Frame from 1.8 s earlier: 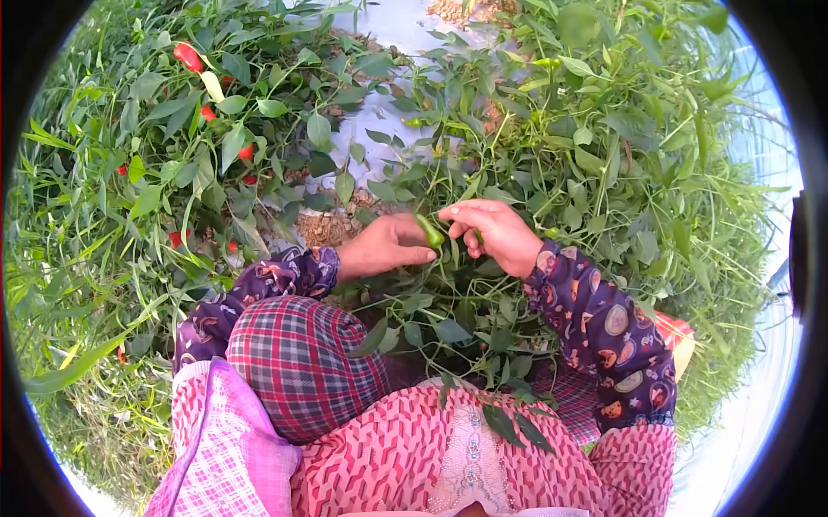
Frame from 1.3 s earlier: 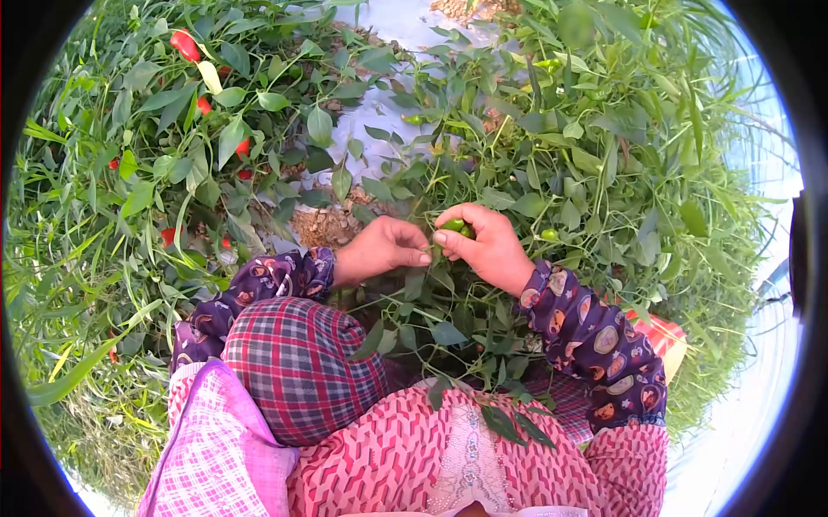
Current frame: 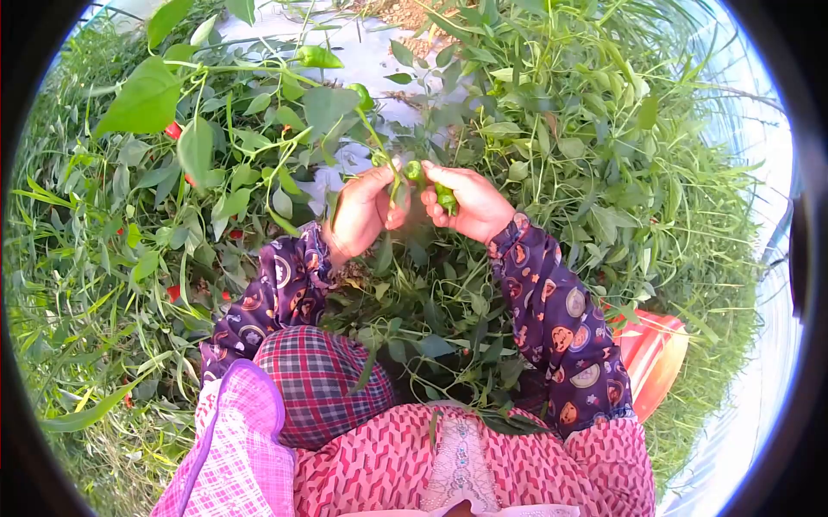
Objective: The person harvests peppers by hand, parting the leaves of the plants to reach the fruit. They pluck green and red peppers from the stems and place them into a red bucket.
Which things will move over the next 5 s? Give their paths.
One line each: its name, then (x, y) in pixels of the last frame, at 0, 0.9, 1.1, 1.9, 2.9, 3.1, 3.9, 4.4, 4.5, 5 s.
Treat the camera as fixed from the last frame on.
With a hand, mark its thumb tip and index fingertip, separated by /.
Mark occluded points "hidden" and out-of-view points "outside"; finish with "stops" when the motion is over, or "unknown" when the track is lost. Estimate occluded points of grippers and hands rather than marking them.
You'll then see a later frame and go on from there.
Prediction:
handful of green peppers: (445, 198) (444, 191) (492, 151) (489, 134) (735, 314) (656, 390) (600, 234) hidden hidden hidden
leafy branch with green peppers: (304, 97) (275, 166) (271, 124) (502, 150) (521, 141) (538, 167) (525, 219) (492, 239) hidden hidden
left hand: (387, 161)/(405, 183) (414, 188)/(385, 225) (401, 169)/(388, 202) (380, 127)/(396, 120) (405, 157)/(417, 133) (439, 174)/(448, 152) (448, 267)/(444, 196) (450, 301)/(463, 275) (436, 274)/(454, 243) (332, 316)/(339, 311)
right hand: (431, 164)/(423, 179) (423, 154)/(419, 171) (488, 128)/(480, 132) (460, 118)/(433, 132) (729, 312)/(739, 306) (674, 367)/(684, 367) (592, 237)/(595, 221) (613, 110)/(564, 83) (414, 319)/(377, 294) (484, 314)/(474, 291)

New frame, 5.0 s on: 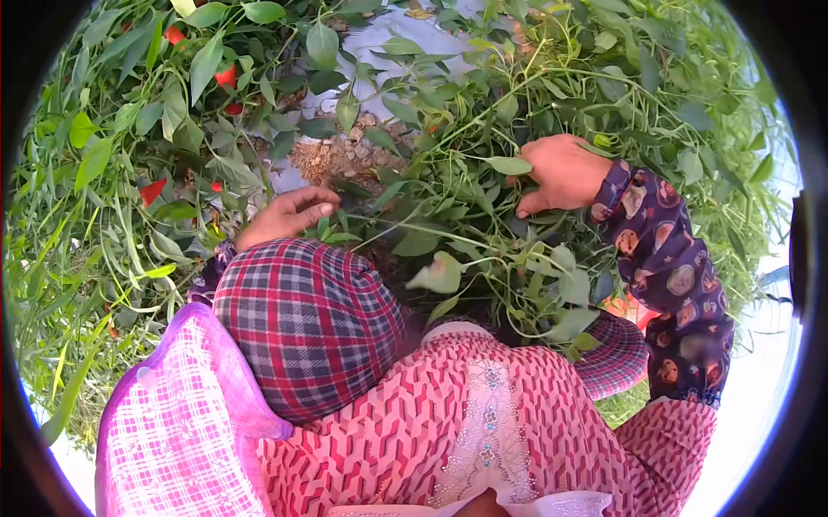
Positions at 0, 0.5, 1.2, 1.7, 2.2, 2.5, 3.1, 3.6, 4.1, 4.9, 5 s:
handful of red peppers: hidden hidden hidden outside (371, 160) (407, 192) (352, 143) (299, 134) (387, 107) (303, 149) (312, 150)
slim red pepper: (151, 191) (151, 191) (166, 188) (177, 186) (218, 252) hidden hidden hidden (168, 196) (179, 194) (178, 197)
left hand: (326, 205)/(335, 195) (323, 237)/(325, 224) (205, 209)/(209, 199) (129, 199)/(146, 182) (190, 239)/(198, 224) (229, 210)/(219, 199) (212, 141)/(223, 130) (222, 144)/(236, 136) (124, 174)/(137, 170) (137, 174)/(148, 173) (132, 173)/(150, 174)
right hand: (529, 216)/(518, 182) (479, 109)/(473, 103) (208, 80)/(231, 64) unknown

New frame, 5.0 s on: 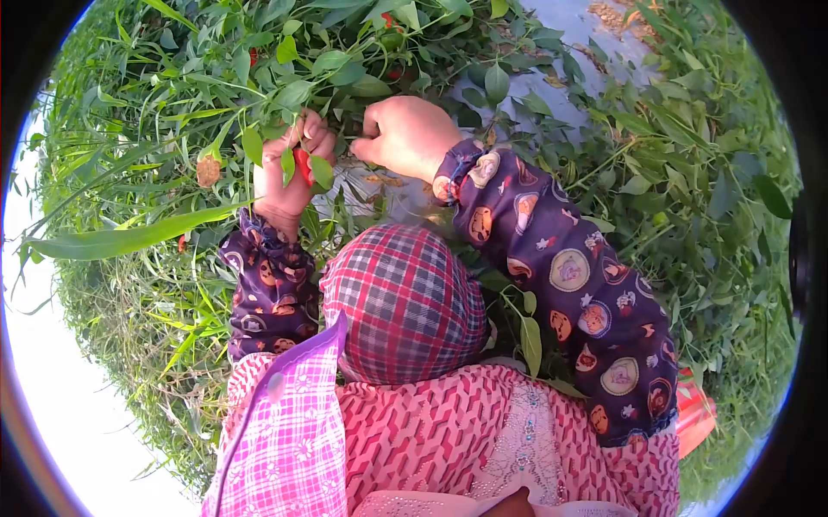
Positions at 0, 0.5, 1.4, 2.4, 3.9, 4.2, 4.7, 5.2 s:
handful of red peppers: (447, 174) (480, 188) (548, 223) (515, 178) (464, 157) (430, 161) (656, 134) hidden
left hand: (292, 125)/(304, 134) (285, 127)/(293, 131) (530, 145)/(513, 121) (484, 93)/(505, 110) (309, 150)/(320, 155) (335, 142)/(338, 155) (330, 133)/(323, 138) (381, 47)/(371, 42)
right hand: (352, 148)/(370, 143) (400, 164)/(387, 135) (513, 180)/(508, 195) (491, 150)/(509, 144) (413, 110)/(411, 115) (393, 107)/(387, 101) (636, 90)/(624, 70) unknown

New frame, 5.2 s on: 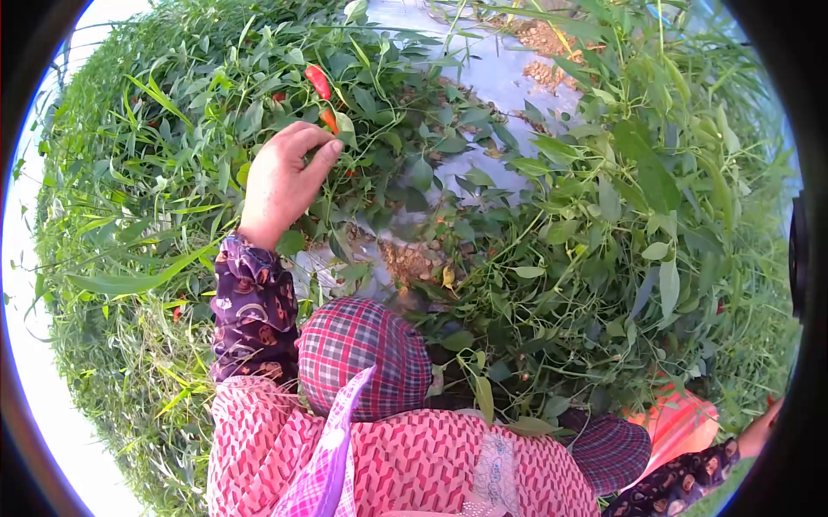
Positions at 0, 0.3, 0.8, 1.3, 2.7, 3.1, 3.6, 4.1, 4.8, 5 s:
large red pepper: (318, 81) (318, 81) (318, 81) (318, 81) (315, 188) (321, 231) (413, 202) (237, 245) (384, 184) (411, 176)
leafy pepper branch with pale leaves: hidden hidden hidden (246, 123) (324, 65) (278, 100) (134, 113) (88, 131) (137, 94) (97, 163)
left hand: (337, 155)/(330, 150) (363, 204)/(352, 197) (301, 117)/(294, 107) (285, 159)/(279, 150) (306, 163)/(313, 113) (303, 183)/(314, 139) (174, 171)/(175, 157) (158, 173)/(155, 161) (179, 165)/(181, 159) (154, 219)/(155, 210)

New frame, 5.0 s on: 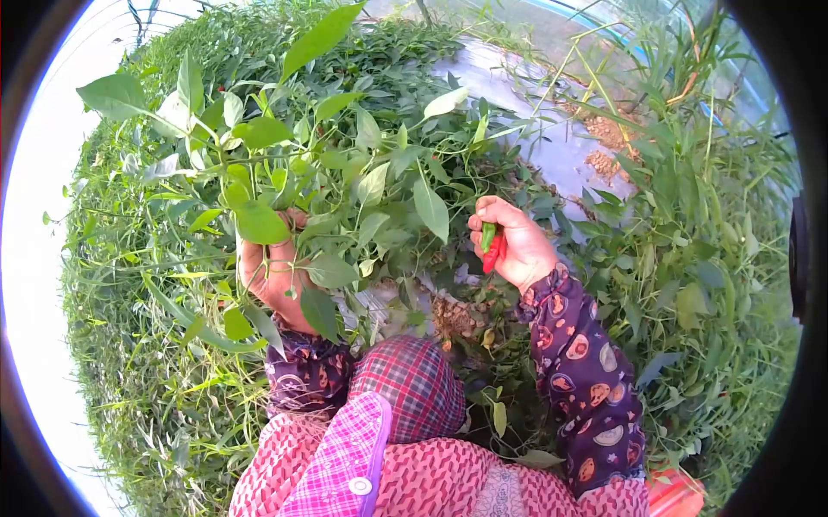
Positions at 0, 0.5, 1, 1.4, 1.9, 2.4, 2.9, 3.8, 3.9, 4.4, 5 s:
large red pepper: (494, 253) (487, 268) (478, 287) (467, 307) (493, 279) hidden hidden hidden hidden hidden hidden
leafy pepper branch with pale leaves: (252, 162) (374, 217) (395, 265) (255, 228) (203, 277) (311, 367) (351, 400) (378, 397) (378, 397) hidden hidden
forked leafy pepper branch: hidden hidden hidden hidden hidden hidden hidden hidden hidden (442, 228) (424, 232)
left hand: (269, 225)/(268, 217) (334, 245)/(313, 191) (318, 224)/(302, 198) (204, 232)/(221, 223) (248, 291)/(261, 286) (320, 356)/(328, 328) (373, 317)/(388, 305) (391, 233)/(380, 219) (403, 239)/(408, 213) (408, 256)/(387, 233) (379, 261)/(367, 249)
right hand: (480, 209)/(478, 206) (400, 236)/(387, 210) (421, 350)/(409, 347) (484, 253)/(478, 257) (464, 236)/(465, 234) (391, 238)/(377, 225) (401, 327)/(408, 318) unknown

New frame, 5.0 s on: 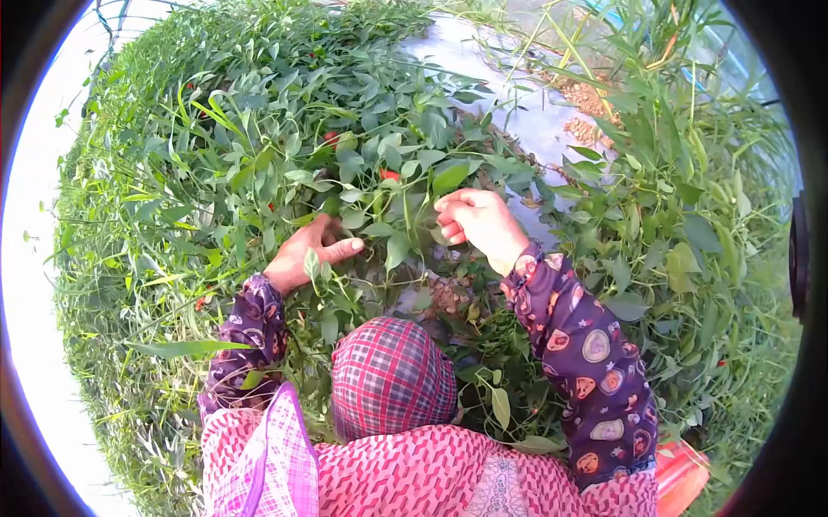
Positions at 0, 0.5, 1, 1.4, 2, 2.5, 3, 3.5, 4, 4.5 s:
forked leafy pepper branch: (395, 207) (407, 276) (406, 278) (411, 223) (411, 200) (349, 135) (365, 158) (426, 275) (406, 283) hidden
handful of green and orange peppers: hidden hidden hidden (499, 196) (608, 189) (473, 195) (412, 185) (568, 293) hidden hidden
left hand: (349, 240)/(339, 229) (370, 294)/(364, 262) (380, 284)/(369, 252) (382, 259)/(381, 242) (357, 223)/(355, 216) (337, 213)/(350, 213) (339, 208)/(354, 207) (376, 281)/(374, 274) (379, 313)/(386, 287) (345, 107)/(305, 68)
right hand: (447, 204)/(440, 212) (469, 180)/(471, 178) (428, 249)/(434, 241) (464, 208)/(457, 192) (617, 172)/(604, 174) (444, 191)/(440, 184) (393, 198)/(408, 197) (566, 284)/(540, 295) (405, 320)/(411, 307) (395, 331)/(402, 324)

